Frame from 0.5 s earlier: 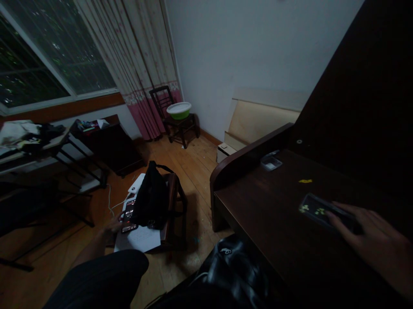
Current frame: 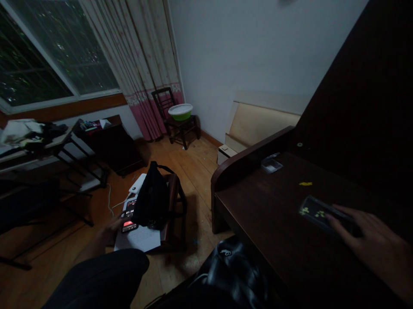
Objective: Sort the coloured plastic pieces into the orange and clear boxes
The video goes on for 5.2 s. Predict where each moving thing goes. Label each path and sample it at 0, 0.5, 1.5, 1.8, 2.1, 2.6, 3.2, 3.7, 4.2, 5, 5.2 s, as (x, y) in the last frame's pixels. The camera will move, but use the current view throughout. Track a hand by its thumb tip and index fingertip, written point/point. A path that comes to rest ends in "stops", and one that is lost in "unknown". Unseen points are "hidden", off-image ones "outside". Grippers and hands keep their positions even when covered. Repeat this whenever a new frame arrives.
small clear plastic box: hidden (325, 215) (314, 200) (314, 191) (309, 180) (310, 171) (312, 176) (308, 159) (322, 170) stops
yellow plastic pieces: hidden (314, 212) (315, 203) (315, 194) (312, 188) (310, 185) stops

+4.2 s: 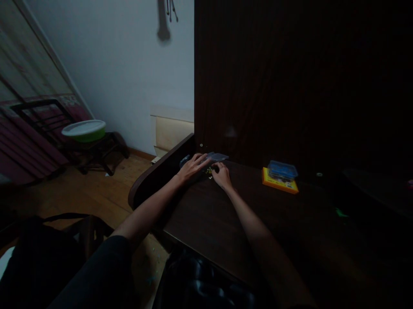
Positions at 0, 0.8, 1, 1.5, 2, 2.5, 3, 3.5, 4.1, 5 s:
small clear plastic box: (215, 160) (214, 159) (214, 159) (215, 160) (216, 161) (210, 157) (220, 163) (214, 158) (202, 153) (193, 161)
left hand: (202, 166)/(210, 160) (205, 168)/(209, 157) (206, 168)/(211, 157) (207, 169)/(211, 159) (206, 170)/(212, 160) (204, 164)/(207, 153) (206, 167)/(214, 162) (204, 165)/(207, 155) (195, 170)/(197, 164) (187, 180)/(193, 178)
right hand: (213, 171)/(210, 167) (211, 171)/(208, 164) (212, 171)/(209, 164) (211, 172)/(207, 167) (210, 175)/(205, 169) (215, 172)/(210, 169) (212, 173)/(209, 164) (217, 170)/(213, 163) (210, 160)/(208, 162) (201, 163)/(196, 161)

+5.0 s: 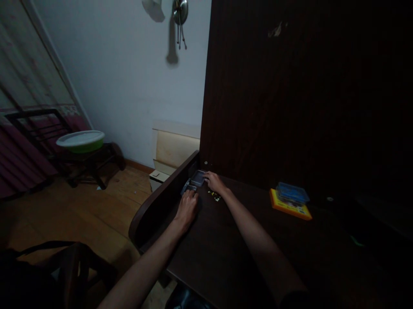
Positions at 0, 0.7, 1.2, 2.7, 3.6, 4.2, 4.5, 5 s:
clear hinged plastic box: (292, 192) (293, 192) (291, 191) (223, 185) (224, 189) (231, 182) (228, 178) (217, 174)
blue plastic pieces: (292, 194) (291, 194) (288, 193) (224, 191) (224, 201) stops
left hand: (192, 201)/(198, 199) (226, 201)/(219, 186) (226, 194)/(225, 193) (221, 196)/(217, 173) (212, 191)/(215, 179) (227, 220)/(217, 196) (241, 240)/(227, 198) (240, 220)/(224, 194)
right hand: (206, 180)/(200, 178) (295, 195)/(283, 183) (290, 198)/(285, 186) (229, 174)/(226, 177) (228, 192)/(225, 191) (240, 178)/(233, 176) (235, 174)/(230, 173) (225, 173)/(220, 171)

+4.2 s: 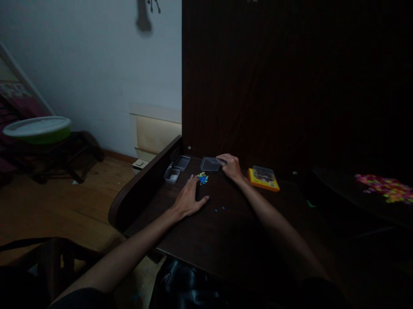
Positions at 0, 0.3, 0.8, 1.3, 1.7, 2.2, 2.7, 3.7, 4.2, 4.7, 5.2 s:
clear hinged plastic box: (211, 164) (209, 161) (199, 158) stops
flat clear plastic box: (264, 174) (264, 174) (264, 174) (263, 174) (262, 174) (245, 174) (230, 177) (199, 169) (203, 170) (205, 169) (209, 171)
left hand: (208, 198)/(199, 178) (221, 213)/(209, 180) (221, 198)/(207, 176) (223, 206)/(214, 179) (217, 192)/(210, 175) (217, 182)/(214, 172) (213, 182)/(205, 169) (200, 176)/(198, 161) (201, 177)/(200, 158) (206, 177)/(202, 157) (200, 176)/(202, 168)
right hand: (221, 161)/(214, 159) (217, 157)/(212, 157) (207, 157)/(204, 155) (241, 161)/(241, 163) (264, 180)/(259, 171) (247, 180)/(245, 171) (231, 182)/(230, 174) (202, 178)/(203, 168) (212, 165)/(209, 162) (211, 169)/(208, 167) (215, 172)/(209, 168)

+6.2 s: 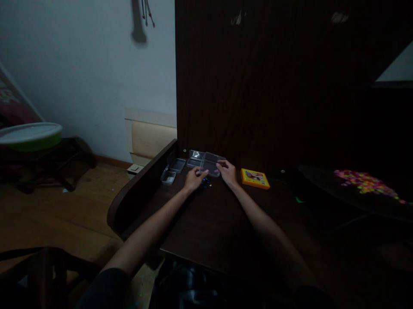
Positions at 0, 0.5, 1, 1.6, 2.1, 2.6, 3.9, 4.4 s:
orange plastic box: (255, 179) (255, 179) (254, 178) (246, 182) (241, 182) (244, 179) (208, 172) (223, 168)
green plastic pieces: hidden hidden hidden hidden (240, 185) (238, 190) (206, 187) (206, 187)
left hand: (210, 172)/(204, 169) (218, 197)/(206, 177) (221, 187)/(204, 174) (209, 180)/(206, 173) (221, 180)/(216, 170) (222, 182)/(219, 170) (210, 185)/(195, 163) (220, 196)/(206, 172)
right hand: (217, 163)/(217, 163) (219, 165)/(219, 165) (239, 167)/(239, 169) (243, 191)/(243, 178) (245, 177)/(242, 174) (253, 169)/(253, 169) (219, 177)/(215, 172) (239, 166)/(236, 162)

